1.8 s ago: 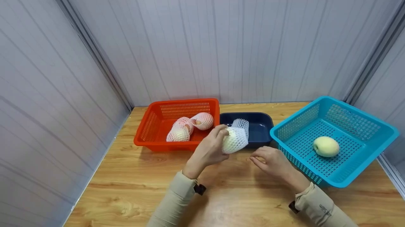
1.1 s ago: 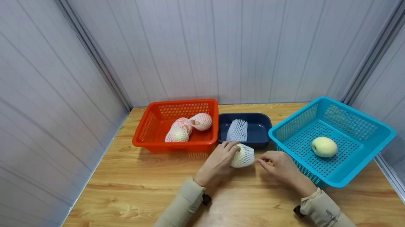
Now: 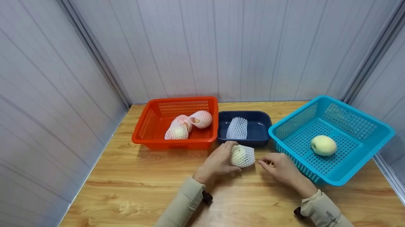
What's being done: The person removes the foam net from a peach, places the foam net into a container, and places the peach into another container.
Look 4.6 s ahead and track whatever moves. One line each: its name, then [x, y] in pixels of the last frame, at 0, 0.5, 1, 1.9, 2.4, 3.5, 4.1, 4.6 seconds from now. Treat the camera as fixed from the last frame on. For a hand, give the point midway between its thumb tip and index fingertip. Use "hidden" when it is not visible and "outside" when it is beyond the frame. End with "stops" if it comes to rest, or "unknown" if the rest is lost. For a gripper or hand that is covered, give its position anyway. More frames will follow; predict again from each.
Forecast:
left hand: [237, 156] [230, 154] [219, 155] [227, 150] [236, 155] [237, 158] [237, 160] [241, 160]
right hand: [257, 162] [258, 163] [260, 165] [258, 167] [256, 166] [255, 161] [251, 162] [245, 163]

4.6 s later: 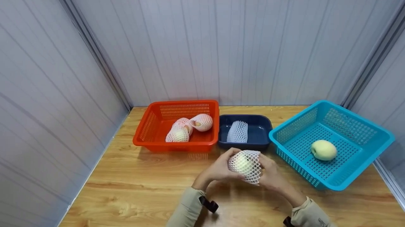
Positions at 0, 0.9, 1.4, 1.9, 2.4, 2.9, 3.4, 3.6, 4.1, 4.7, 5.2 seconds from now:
yellow-pink peach: [242, 164] [246, 164] [246, 165] [244, 168] [248, 169] [252, 166] [255, 166] [258, 166] [272, 172] [273, 175] [275, 179]
white foam net: [246, 166] [247, 166] [247, 167] [245, 169] [244, 169] [242, 165] [239, 165] [238, 164] [242, 163] [246, 147] [248, 132]
left hand: [242, 163] [230, 158] [233, 157] [232, 162] [232, 162] [232, 157] [230, 158] [229, 158] [231, 156] [231, 143] [236, 136]
right hand: [245, 166] [247, 166] [246, 167] [246, 169] [248, 170] [250, 167] [251, 165] [254, 166] [269, 171] [270, 174] [272, 179]

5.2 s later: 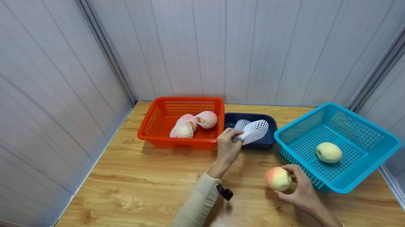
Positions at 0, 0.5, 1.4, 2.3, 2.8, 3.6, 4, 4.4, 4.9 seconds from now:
yellow-pink peach: [278, 178] [278, 178] [275, 177] [274, 175] [274, 176] [273, 176] [274, 176] [282, 173] [302, 158]
white foam net: [254, 131] [257, 124] [255, 125] [253, 132] stops
left hand: [241, 134] [250, 129] [254, 129] [261, 141] [258, 143] [257, 144] [259, 141] [266, 142] [283, 150]
right hand: [276, 179] [276, 178] [272, 178] [273, 175] [271, 176] [271, 175] [272, 175] [281, 173] [299, 159]

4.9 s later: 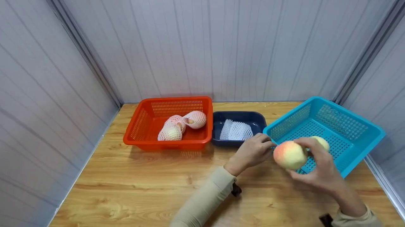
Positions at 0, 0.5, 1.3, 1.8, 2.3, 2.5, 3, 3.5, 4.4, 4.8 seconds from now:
yellow-pink peach: [290, 155] [297, 129] [287, 138] [282, 138] [282, 140] [282, 139] [285, 141] stops
left hand: [272, 146] [281, 150] [279, 150] [280, 149] [280, 150] [280, 149] [280, 149] [279, 150] [240, 169] [228, 169]
right hand: [288, 156] [293, 128] [282, 137] [275, 139] [275, 140] [274, 139] [278, 130] [269, 133] [264, 165] [261, 170]

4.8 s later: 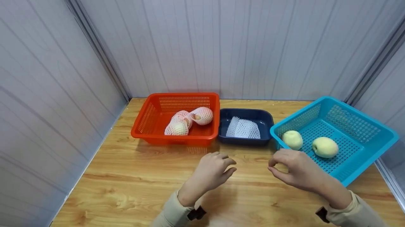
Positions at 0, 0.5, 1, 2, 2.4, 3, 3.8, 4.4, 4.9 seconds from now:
yellow-pink peach: [179, 128] [179, 128] [179, 128] [178, 127] [178, 124] [181, 118] [204, 127] [221, 140] [233, 149]
white foam net: [177, 128] [177, 128] [177, 128] [178, 125] [180, 122] [183, 115] [207, 127] [224, 139] [237, 149]
left hand: [233, 166] [208, 149] [186, 132] [179, 128] [179, 127] [181, 118] [203, 126] [219, 139] [231, 149]
right hand: [267, 168] [245, 159] [213, 140] [209, 137] [209, 137] [208, 137] [233, 149] [255, 158] [260, 163]

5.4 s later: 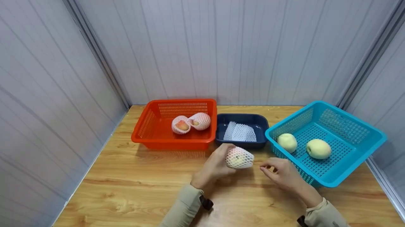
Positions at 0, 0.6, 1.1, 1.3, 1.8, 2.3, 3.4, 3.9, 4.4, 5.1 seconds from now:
yellow-pink peach: [237, 158] [239, 160] [240, 159] [240, 160] [241, 160] [241, 158] [241, 163] [241, 163] [240, 163] [244, 164]
white foam net: [239, 158] [242, 160] [243, 159] [244, 161] [244, 162] [243, 159] [243, 163] [242, 164] [242, 164] [246, 165]
left hand: [233, 157] [235, 160] [239, 158] [239, 159] [239, 159] [239, 157] [236, 161] [227, 163] [235, 161] [244, 162]

